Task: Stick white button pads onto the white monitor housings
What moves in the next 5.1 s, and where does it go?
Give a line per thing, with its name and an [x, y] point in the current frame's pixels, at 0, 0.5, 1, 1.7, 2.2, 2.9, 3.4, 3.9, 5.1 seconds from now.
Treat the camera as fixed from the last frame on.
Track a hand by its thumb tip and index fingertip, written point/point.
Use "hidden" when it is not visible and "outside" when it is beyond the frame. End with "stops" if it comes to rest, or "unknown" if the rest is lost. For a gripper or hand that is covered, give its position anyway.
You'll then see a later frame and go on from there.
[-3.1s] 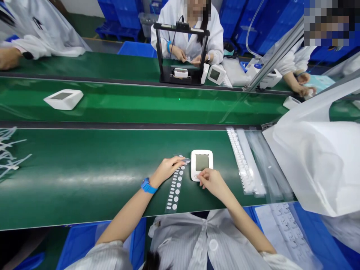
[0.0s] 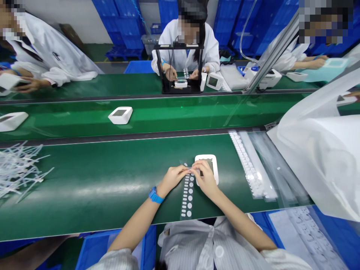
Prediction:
clear strip of white button pads: [187, 192] [189, 186] [189, 185] [189, 184] [189, 185] [189, 176] [177, 159] [176, 151] [186, 177]
white monitor housing: [206, 168] [206, 168] [206, 168] [206, 168] [207, 170] [202, 156] [210, 82] hidden [204, 80]
white monitor housing: [120, 115] [120, 115] [120, 115] [120, 115] [120, 115] [120, 115] [120, 115] [120, 115] [214, 159]
left hand: [189, 171]/[190, 172] [188, 169]/[188, 157] [188, 170]/[188, 157] [188, 170]/[189, 158] [188, 169]/[191, 161] [187, 167]/[190, 156] [177, 161]/[180, 152] [175, 159]/[179, 150] [188, 169]/[186, 154]
right hand: [193, 169]/[192, 172] [215, 177]/[215, 180] [215, 179]/[216, 183] [215, 179]/[216, 181] [214, 178]/[219, 173] [215, 158]/[212, 151] [210, 82]/[212, 79] unknown

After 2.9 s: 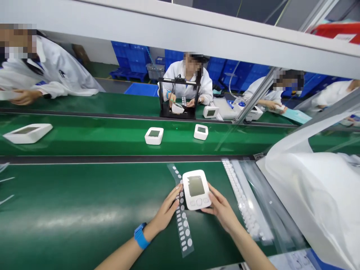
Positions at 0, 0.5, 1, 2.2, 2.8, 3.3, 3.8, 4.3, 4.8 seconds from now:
clear strip of white button pads: [181, 211] [170, 189] [169, 180] [177, 212] [189, 225] [187, 228] [185, 222] [182, 219] [182, 218]
white monitor housing: [196, 189] [205, 112] hidden [201, 112] stops
white monitor housing: [154, 136] [154, 136] [154, 136] [208, 192] stops
left hand: [179, 200]/[183, 186] [169, 192]/[173, 180] [167, 190]/[172, 178] [181, 203]/[180, 184] [188, 212]/[187, 195] [183, 206]/[185, 200] [181, 204]/[183, 193] [179, 200]/[180, 190] [179, 200]/[180, 189]
right hand: [210, 191]/[207, 181] [205, 112]/[207, 110] unknown

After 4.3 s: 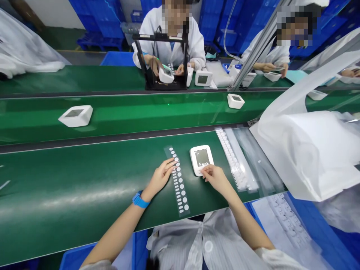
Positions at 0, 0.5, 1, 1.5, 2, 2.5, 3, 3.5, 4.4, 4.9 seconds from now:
clear strip of white button pads: [178, 182] [178, 181] [179, 181] [179, 181] [189, 185] [189, 186] [190, 186] [187, 183] stops
left hand: [174, 167]/[175, 160] [174, 167]/[174, 159] [174, 167]/[175, 159] [174, 167]/[174, 159] [186, 177]/[183, 162] [185, 175]/[185, 166] [184, 174]/[184, 169] [182, 171]/[182, 167] stops
right hand: [201, 171]/[203, 174] [201, 171]/[202, 173] [202, 171]/[202, 174] [202, 168]/[206, 168] [199, 169]/[202, 170] [189, 172]/[185, 173] [189, 171]/[185, 172] [186, 177]/[183, 178] [212, 168]/[212, 170] [212, 168]/[212, 170]

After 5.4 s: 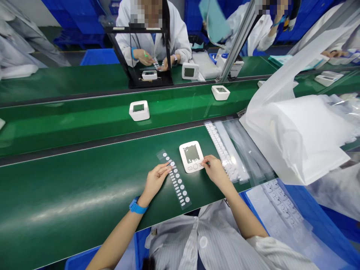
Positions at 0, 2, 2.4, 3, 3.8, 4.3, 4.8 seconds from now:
clear strip of white button pads: [176, 179] [165, 158] [164, 155] [162, 170] [175, 174] [178, 176] [173, 170]
white monitor housing: [192, 156] hidden [173, 69] stops
white monitor housing: [139, 110] [139, 110] [139, 110] [171, 110] [194, 149] stops
left hand: [171, 170]/[170, 164] [165, 159]/[165, 155] [164, 158]/[166, 154] [157, 154]/[159, 150] [173, 168]/[171, 155] [174, 167]/[172, 158] [170, 163]/[167, 154]

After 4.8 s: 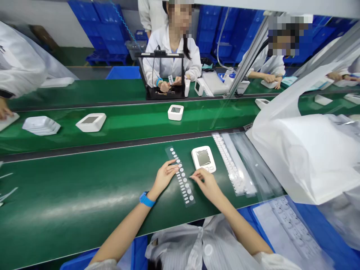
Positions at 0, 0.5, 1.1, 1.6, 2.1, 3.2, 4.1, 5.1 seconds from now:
clear strip of white button pads: [181, 176] [181, 176] [181, 175] [181, 175] [181, 175] [188, 179] [190, 180] [186, 176]
left hand: [179, 169]/[176, 160] [179, 168]/[176, 161] [179, 168]/[176, 161] [179, 168]/[176, 161] [179, 168]/[176, 160] [187, 176]/[181, 161] [188, 176]/[184, 163] [184, 171]/[180, 161]
right hand: [193, 176]/[193, 178] [202, 171]/[204, 173] [202, 170]/[204, 172] [203, 170]/[204, 172] [203, 167]/[209, 169] [201, 169]/[207, 171] [189, 173]/[186, 174] [212, 166]/[214, 168]

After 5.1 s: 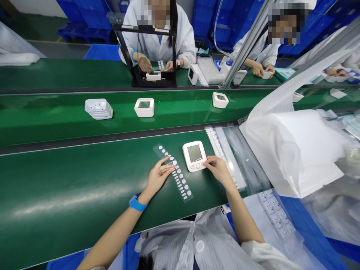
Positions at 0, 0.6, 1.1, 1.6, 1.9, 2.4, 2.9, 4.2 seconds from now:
clear strip of white button pads: [176, 173] [176, 173] [176, 173] [184, 174] [178, 167] [170, 153] [172, 162] [179, 175]
white monitor housing: [195, 155] [195, 155] [195, 156] [193, 150] [188, 87] [180, 72] stops
white monitor housing: [145, 107] [145, 107] [145, 107] [145, 107] [145, 107] [145, 107] [164, 95] [200, 167]
left hand: [174, 168]/[170, 157] [173, 168]/[169, 157] [174, 169]/[170, 158] [181, 170]/[180, 157] [177, 167]/[177, 155] [170, 157]/[171, 148] [170, 159]/[170, 147] [179, 172]/[179, 162]
right hand: [203, 162]/[205, 164] [203, 162]/[207, 162] [203, 162]/[206, 157] [206, 153]/[204, 146] [193, 90]/[194, 86] [178, 70]/[182, 68] [170, 101]/[175, 92] [179, 169]/[175, 170]

